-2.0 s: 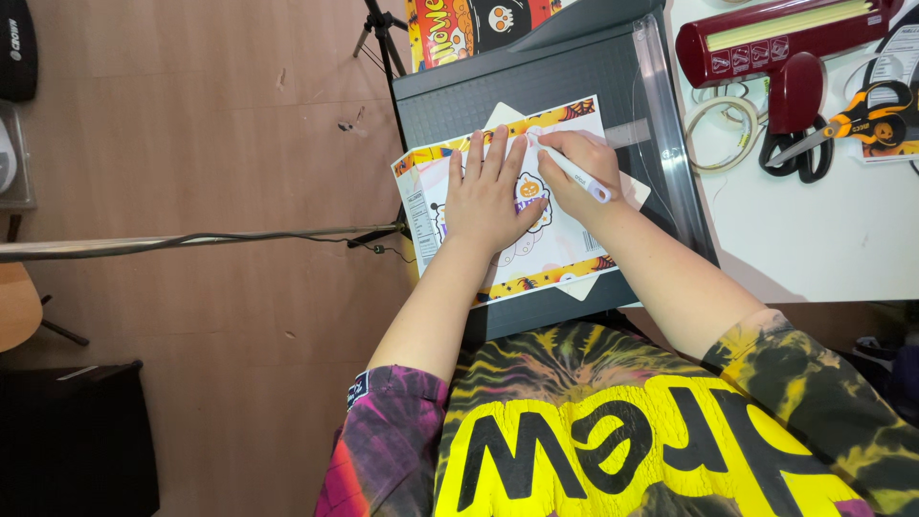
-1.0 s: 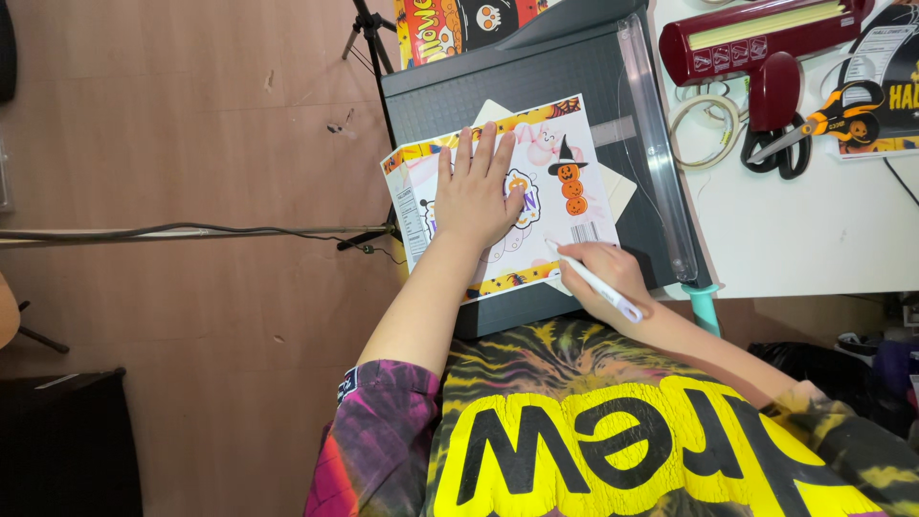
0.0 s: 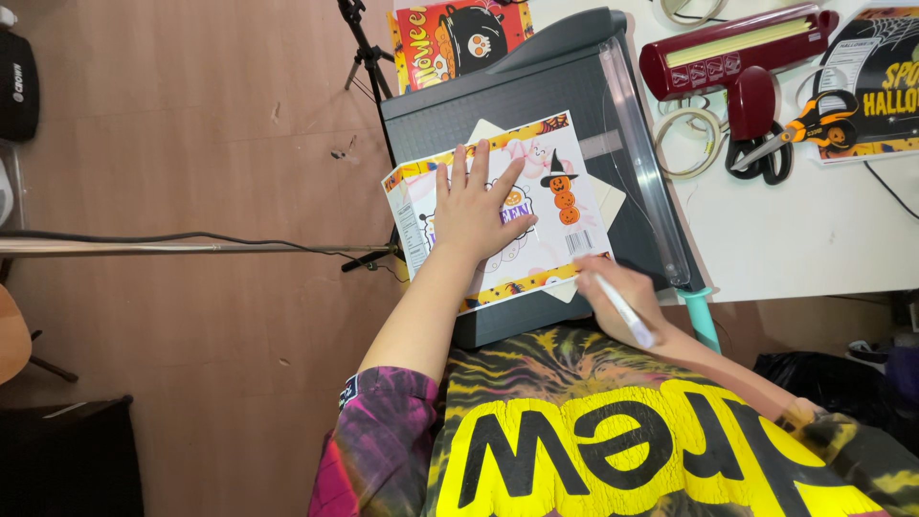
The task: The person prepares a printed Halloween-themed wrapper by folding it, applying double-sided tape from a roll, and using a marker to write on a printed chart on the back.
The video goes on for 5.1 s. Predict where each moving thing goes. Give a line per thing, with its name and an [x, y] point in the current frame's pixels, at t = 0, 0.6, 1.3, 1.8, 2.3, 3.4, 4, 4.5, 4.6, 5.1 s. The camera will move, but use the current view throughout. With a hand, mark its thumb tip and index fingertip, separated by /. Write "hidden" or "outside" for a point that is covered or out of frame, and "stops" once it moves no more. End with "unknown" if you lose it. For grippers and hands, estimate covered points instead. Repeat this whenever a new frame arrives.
Happy Halloween printed wrapper: [497, 214] [502, 218] [478, 121] [495, 184] [482, 223] [466, 219] [471, 217] stops
white pen-shaped tool: [619, 304] [646, 247] [684, 217] [656, 197] [591, 183] [561, 182] [564, 185] [583, 200] stops
left hand: [532, 215]/[518, 157] [510, 186]/[483, 120] [395, 138]/[394, 130] [438, 252]/[435, 246] [452, 309]/[450, 335] [512, 196]/[503, 158] [507, 195]/[504, 159] [513, 196]/[505, 159] [516, 198]/[505, 158] [544, 237]/[510, 161]
right hand: [577, 282]/[572, 271] [610, 238]/[620, 224] [665, 199]/[640, 197] [603, 184]/[626, 170] [565, 184]/[576, 164] [546, 175]/[555, 167] [552, 175]/[561, 162] [568, 201]/[574, 188] stops

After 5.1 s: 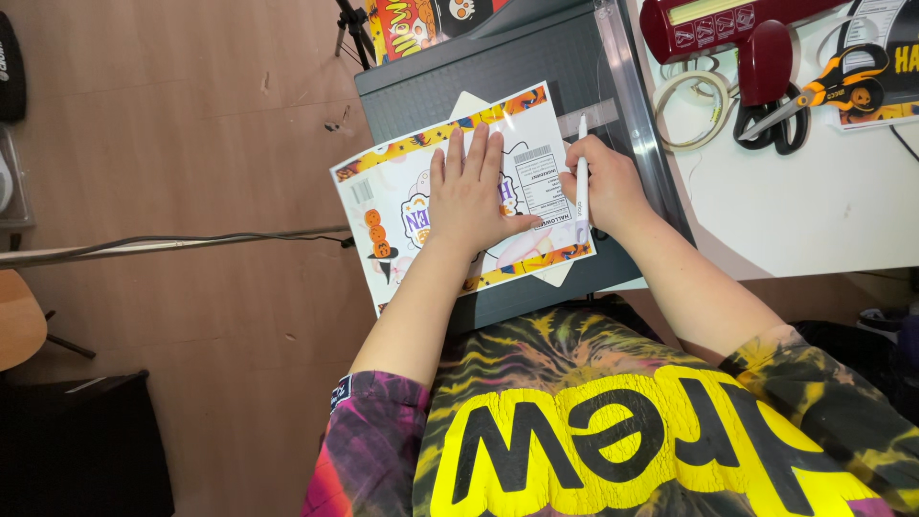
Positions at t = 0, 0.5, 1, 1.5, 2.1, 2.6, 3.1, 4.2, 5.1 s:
white pen-shaped tool: [582, 181] [580, 183] [580, 175] [576, 176] [575, 176] [575, 176] [576, 176] [581, 172] [532, 139]
right hand: [566, 179]/[571, 166] [566, 179]/[571, 168] [565, 164]/[571, 158] [559, 164]/[568, 159] [560, 163]/[568, 159] [559, 162]/[568, 161] [559, 165]/[569, 161] [563, 163]/[574, 158] [498, 127]/[502, 117]

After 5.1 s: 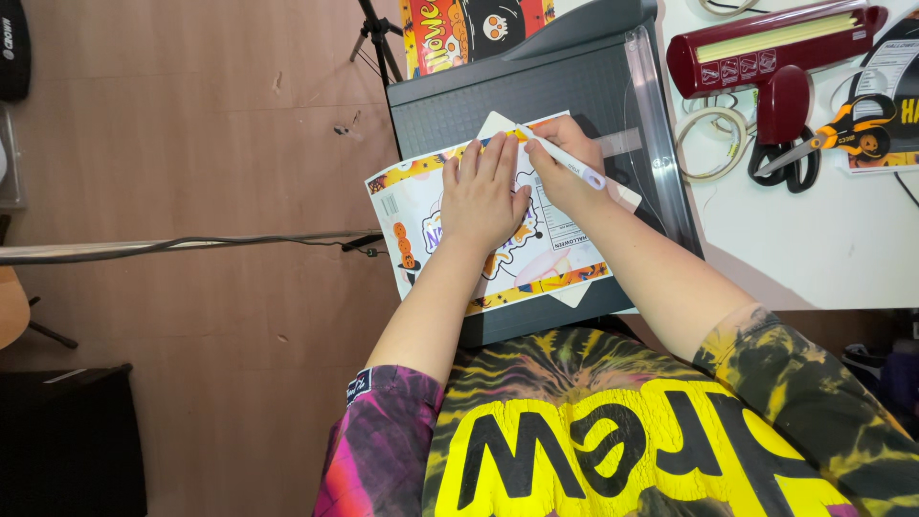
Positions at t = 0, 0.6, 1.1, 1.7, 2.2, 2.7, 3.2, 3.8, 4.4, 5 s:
Happy Halloween printed wrapper: [485, 218] [483, 220] [481, 220] [484, 219] [489, 217] [489, 227] [494, 228] [491, 226] [498, 237] [503, 249]
white pen-shaped tool: [563, 158] [562, 178] [574, 219] [602, 301] [622, 324] [606, 312] [641, 252] [667, 223] outside outside
cream scoring board with printed chart: [534, 210] [534, 210] [534, 210] [534, 210] [534, 210] [534, 210] [534, 210] [536, 215] [804, 104] [791, 210]
left hand: [525, 186]/[513, 140] [523, 185]/[512, 139] [522, 186]/[512, 140] [535, 195]/[514, 138] [537, 194]/[516, 137] [524, 190]/[518, 150] [549, 329]/[546, 250] [560, 314]/[545, 249] [562, 326]/[551, 258] [553, 328]/[559, 270]
right hand: [530, 145]/[535, 135] [533, 163]/[538, 157] [544, 197]/[549, 192] [567, 279]/[572, 273] [581, 309]/[579, 303] [570, 291]/[569, 277] [620, 234]/[617, 219] [612, 213]/[627, 194] [890, 178]/outside [892, 241]/outside

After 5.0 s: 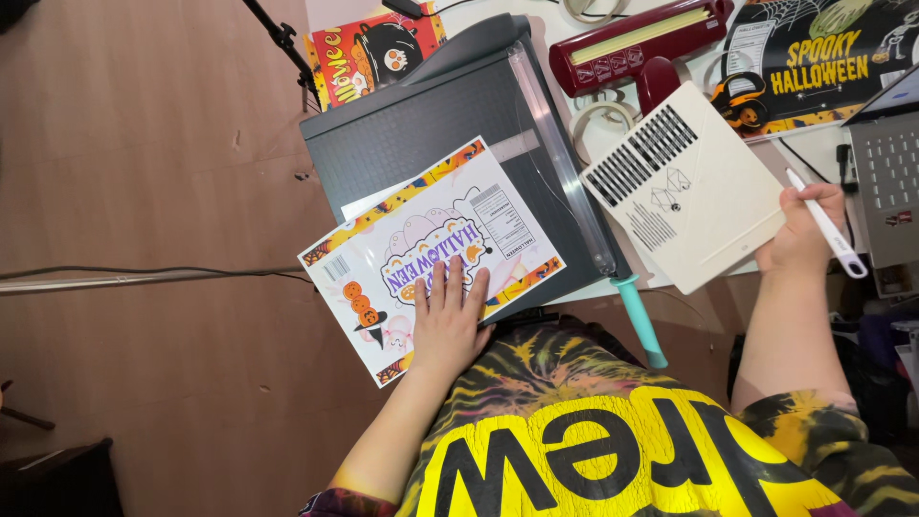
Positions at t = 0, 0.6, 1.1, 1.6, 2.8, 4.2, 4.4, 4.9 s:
Happy Halloween printed wrapper: [431, 260] [431, 260] [429, 259] [429, 260] [401, 209] [467, 172] [454, 198] [436, 217]
white pen-shaped tool: [826, 224] [876, 226] [759, 219] [719, 195] [662, 217] stops
cream scoring board with printed chart: [686, 187] [725, 230] [685, 238] [676, 229] stops
left hand: [492, 330]/[483, 271] [490, 333]/[482, 276] [483, 332]/[477, 278] [482, 331]/[481, 276] [561, 297]/[526, 229] [315, 254]/[330, 226] [320, 256]/[318, 234] [363, 283]/[354, 277]
right hand: [781, 201]/[801, 199] [822, 197]/[842, 201] [729, 213]/[741, 208] [705, 187]/[721, 174] [468, 369]/[475, 361] [630, 259]/[636, 208] [494, 254]/[501, 211] [460, 286]/[448, 250]

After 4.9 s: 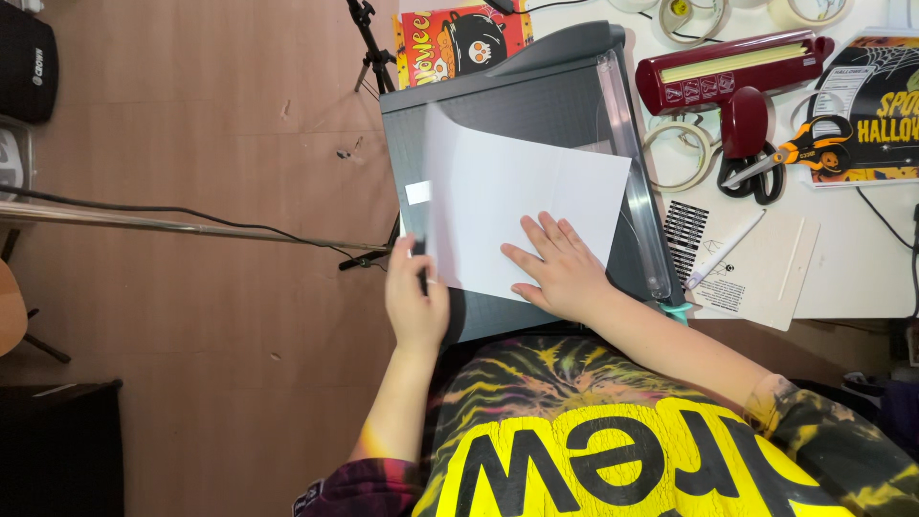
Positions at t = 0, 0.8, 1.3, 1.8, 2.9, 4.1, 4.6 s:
Happy Halloween printed wrapper: [503, 213] [529, 215] [528, 217] [530, 218] [530, 222] [500, 229] [501, 229]
left hand: [422, 267]/[414, 259] [455, 235]/[466, 200] [463, 210]/[459, 173] [467, 186]/[458, 147] [474, 285]/[451, 257] [490, 254]/[479, 211] [499, 257]/[499, 216]
right hand: [512, 285]/[506, 247] [516, 282]/[500, 246] [488, 299]/[469, 261] [488, 300]/[471, 258] [580, 203]/[594, 151] [568, 236]/[547, 211] [515, 274]/[511, 235]

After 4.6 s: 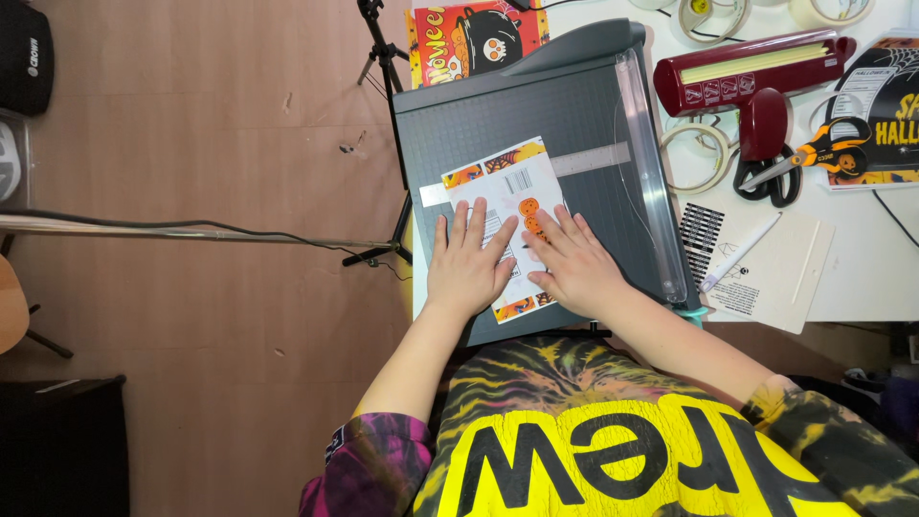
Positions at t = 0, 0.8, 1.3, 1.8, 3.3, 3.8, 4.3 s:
Happy Halloween printed wrapper: [514, 230] [517, 229] [516, 230] [516, 232] [463, 201] [487, 216] [491, 212]
left hand: [512, 258]/[513, 218] [510, 258]/[512, 218] [510, 259]/[512, 218] [507, 256]/[502, 211] [504, 301]/[500, 303] [530, 300]/[520, 251] [544, 281]/[540, 239]
right hand: [528, 276]/[524, 236] [530, 179]/[541, 141] [574, 279]/[574, 240] [574, 314]/[589, 276] [545, 273]/[539, 239] [594, 245]/[577, 246] [703, 178]/[699, 171]

